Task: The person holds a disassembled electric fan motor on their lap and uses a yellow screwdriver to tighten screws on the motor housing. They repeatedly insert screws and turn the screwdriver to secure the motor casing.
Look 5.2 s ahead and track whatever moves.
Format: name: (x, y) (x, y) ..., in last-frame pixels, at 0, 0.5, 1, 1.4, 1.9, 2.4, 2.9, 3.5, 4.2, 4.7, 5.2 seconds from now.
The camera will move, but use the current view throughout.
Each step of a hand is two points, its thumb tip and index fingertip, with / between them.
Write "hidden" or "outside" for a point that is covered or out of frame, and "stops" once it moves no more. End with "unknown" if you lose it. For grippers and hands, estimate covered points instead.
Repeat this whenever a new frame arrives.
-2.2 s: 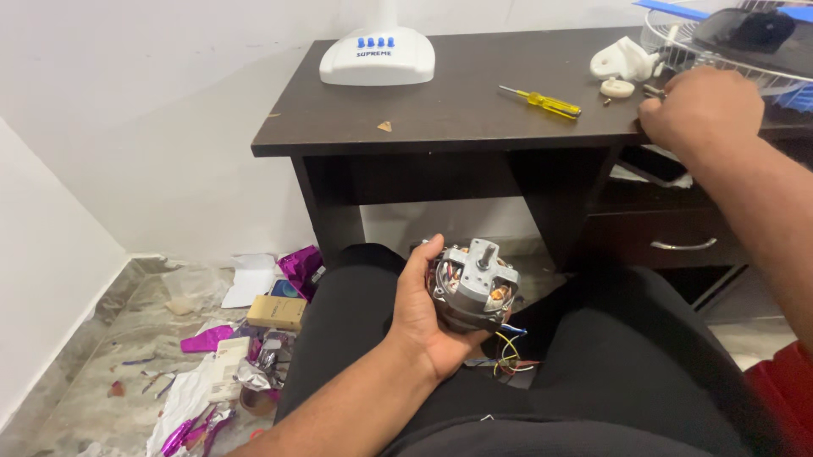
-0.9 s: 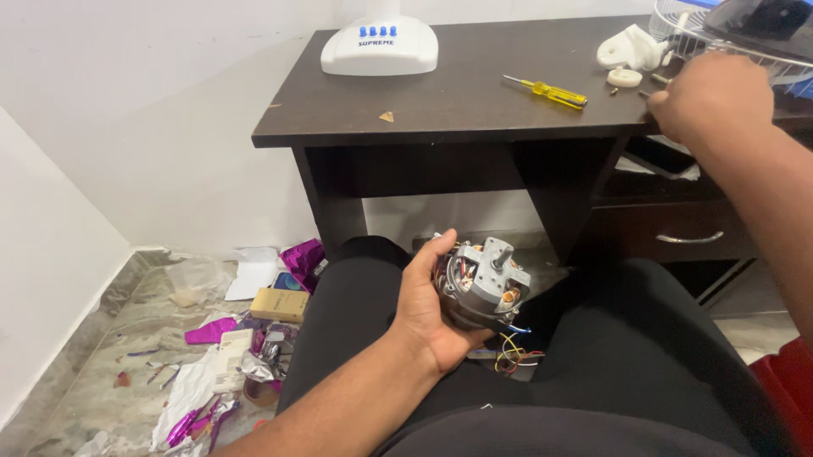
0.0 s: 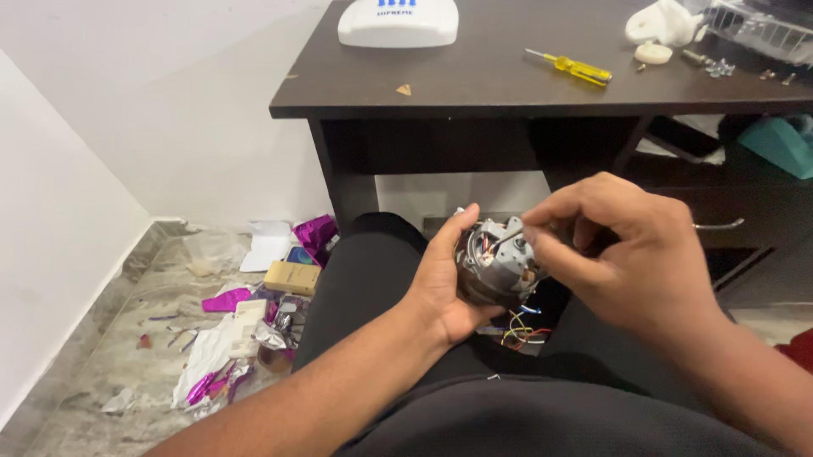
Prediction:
grey electric fan motor: (497, 263) (501, 265) (503, 266) (504, 268) (507, 266) (516, 268) (515, 267) (511, 247) (507, 250) stops
long metal screw: (508, 239) (491, 259) (495, 259) (495, 259) (498, 256) (507, 257) (510, 258) hidden hidden hidden hidden
long metal screw: hidden hidden hidden hidden hidden hidden hidden (575, 244) (534, 277) (528, 276) hidden
left hand: (471, 208)/(507, 227) (479, 208)/(511, 232) (481, 209)/(511, 234) (482, 208)/(511, 232) (474, 211)/(517, 231) (462, 212)/(528, 237) (463, 212)/(530, 237) (462, 194)/(515, 216) (461, 195)/(518, 215) (460, 194)/(513, 218) (470, 195)/(502, 220)
right hand: (533, 239)/(534, 217) (520, 262)/(514, 243) (522, 257)/(523, 245) (523, 257)/(520, 244) (520, 256)/(518, 238) (525, 263)/(535, 234) (525, 260)/(533, 249) (608, 236)/(591, 240) (549, 272)/(555, 267) (542, 276)/(553, 269) (656, 258)/(667, 253)

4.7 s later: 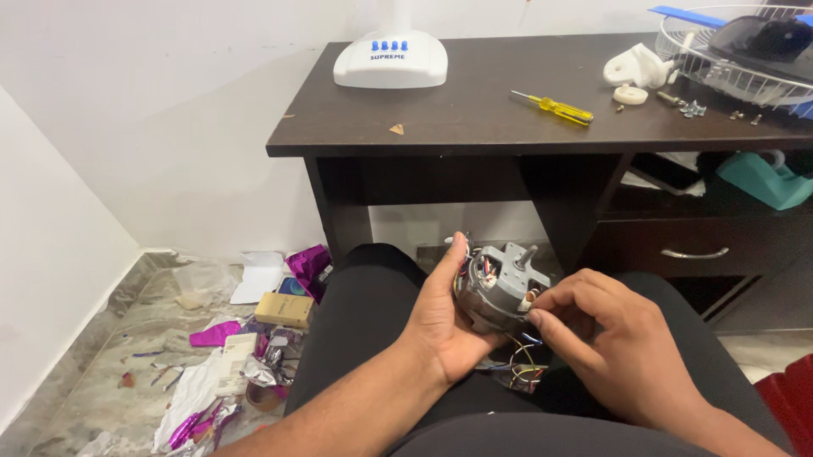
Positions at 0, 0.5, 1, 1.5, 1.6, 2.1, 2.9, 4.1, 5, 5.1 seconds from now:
grey electric fan motor: (499, 289) (496, 290) (493, 288) (498, 298) (501, 298) (512, 314) (514, 324) (514, 322) (519, 327) (519, 330)
yellow screwdriver: (555, 108) (555, 108) (555, 108) (561, 110) (565, 123) (581, 308) (589, 330) (590, 348) (585, 346) (590, 351)
left hand: (453, 235)/(505, 257) (463, 236)/(494, 259) (459, 238)/(495, 258) (467, 245)/(500, 267) (470, 247)/(502, 269) (494, 255)/(524, 285) (509, 266)/(519, 295) (513, 267)/(516, 295) (525, 274)/(525, 297) (530, 278)/(529, 300)
right hand: (534, 318)/(545, 310) (645, 297)/(656, 292) (644, 202)/(652, 212) (570, 116)/(592, 105) (597, 138)/(607, 133) (598, 323)/(600, 289) (600, 345)/(615, 314) (606, 360)/(612, 336) (607, 356)/(618, 359) (606, 345)/(614, 352)

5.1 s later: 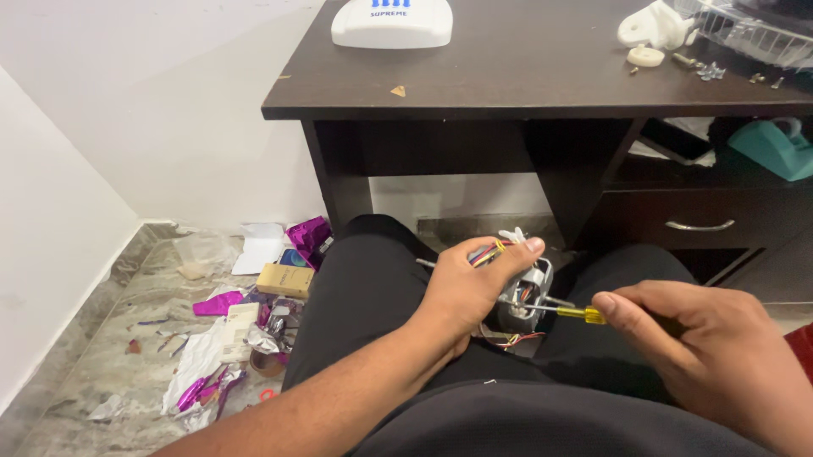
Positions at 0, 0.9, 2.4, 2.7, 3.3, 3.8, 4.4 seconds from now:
grey electric fan motor: (521, 294) (519, 292) (522, 293) (525, 300) (524, 314) stops
left hand: (533, 242)/(532, 265) (524, 235)/(523, 263) (534, 240)/(531, 268) (536, 246)/(533, 272) (536, 253)/(531, 286) stops
right hand: (609, 310)/(616, 318) (593, 334)/(600, 309) (598, 324)/(593, 334) (588, 336)/(580, 305) (595, 336)/(598, 314) (612, 317)/(605, 322) (594, 323)/(595, 325)

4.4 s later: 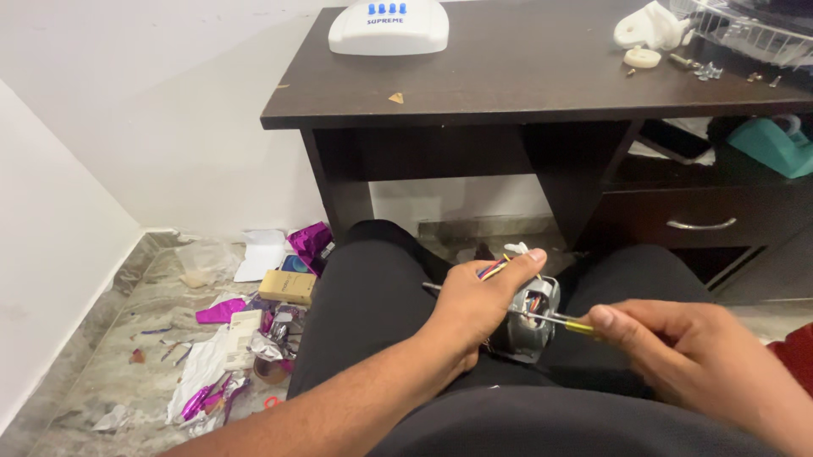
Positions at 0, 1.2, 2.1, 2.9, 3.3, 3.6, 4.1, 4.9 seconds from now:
grey electric fan motor: (528, 317) (532, 322) (533, 323) (606, 351) (604, 340) (604, 340) (600, 342) (581, 349)
yellow screwdriver: (586, 328) (584, 326) (593, 335) (679, 382) (681, 388) (675, 379) (678, 386) (651, 373)
left hand: (539, 255)/(534, 293) (539, 258)/(538, 297) (551, 264)/(535, 303) (623, 288)/(575, 326) (617, 384)/(589, 293) (617, 386)/(582, 293) (612, 389)/(553, 304) (584, 400)/(570, 317)
right hand: (597, 326)/(599, 328) (587, 332)/(593, 319) (605, 323)/(602, 347) (703, 369)/(651, 391) (699, 404)/(696, 389) (699, 393)/(682, 382) (683, 402)/(685, 395) (677, 407)/(650, 366)

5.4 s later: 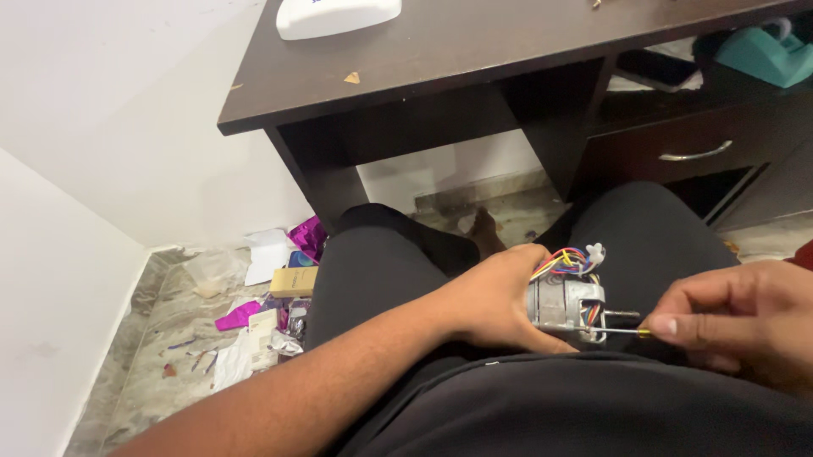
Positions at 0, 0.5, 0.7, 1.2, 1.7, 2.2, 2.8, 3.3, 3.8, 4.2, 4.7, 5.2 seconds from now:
grey electric fan motor: (565, 308) (558, 308) (560, 311) (559, 310) (554, 309) (557, 306) (563, 306) (563, 300) (551, 260) (557, 289) (542, 283) (524, 276)
yellow screwdriver: (644, 333) (652, 333) (645, 330) (667, 332) (652, 331) (649, 317) (668, 308) (682, 323) (663, 181) (606, 157) (576, 152) (549, 144)
left hand: (567, 357)/(554, 272) (567, 357)/(568, 249) (566, 356)/(563, 266) (552, 357)/(541, 255) (550, 358)/(555, 266) (565, 359)/(544, 273) (572, 355)/(548, 270) (574, 351)/(550, 240) (578, 298)/(570, 242) (556, 315)/(570, 263) (524, 283)/(561, 255) (505, 255)/(553, 243)
right hand: (656, 324)/(655, 332) (666, 337)/(654, 328) (662, 335)/(653, 334) (694, 346)/(685, 333) (660, 301)/(657, 337) (658, 310)/(655, 308) (678, 327)/(669, 298) (702, 332)/(702, 321) (645, 150)/(683, 83) (606, 88)/(599, 50) (589, 107)/(569, 70) (579, 124)/(528, 89)

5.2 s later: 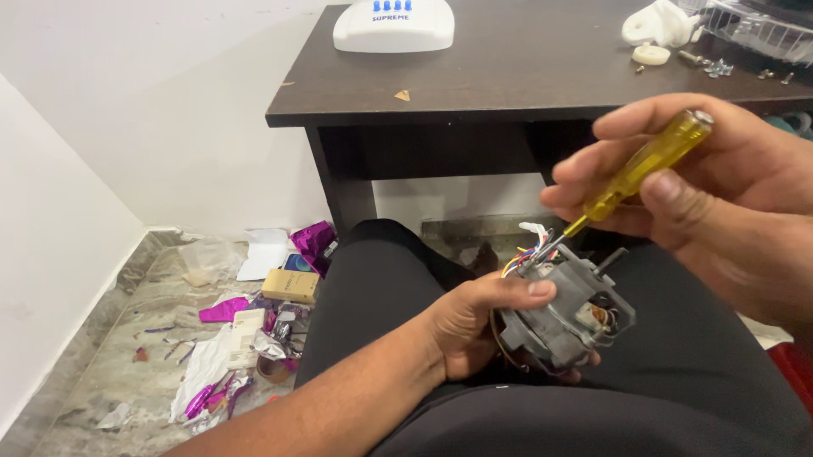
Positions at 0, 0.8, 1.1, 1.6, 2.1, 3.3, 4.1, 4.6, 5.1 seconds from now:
grey electric fan motor: (559, 315) (567, 321) (585, 329) (595, 341) (605, 333) (602, 357) (592, 356) (595, 361) (599, 360)
yellow screwdriver: (617, 192) (630, 208) (688, 276) (708, 338) (715, 361) (683, 390) (679, 399) (677, 395) (696, 408)
left hand: (549, 291)/(588, 288) (575, 321)/(592, 298) (601, 369)/(601, 323) (614, 392)/(606, 339) (625, 393)/(609, 323) (609, 408)/(601, 317) (596, 406)/(573, 305) (600, 413)/(569, 309) (604, 414)/(571, 306)
right hand: (653, 178)/(605, 137) (650, 183)/(631, 177) (697, 265)/(698, 242) (718, 351)/(701, 322) (730, 353)/(722, 363) (700, 399)/(685, 395) (693, 384)/(699, 413) (689, 399)/(684, 388) (726, 418)/(719, 401)

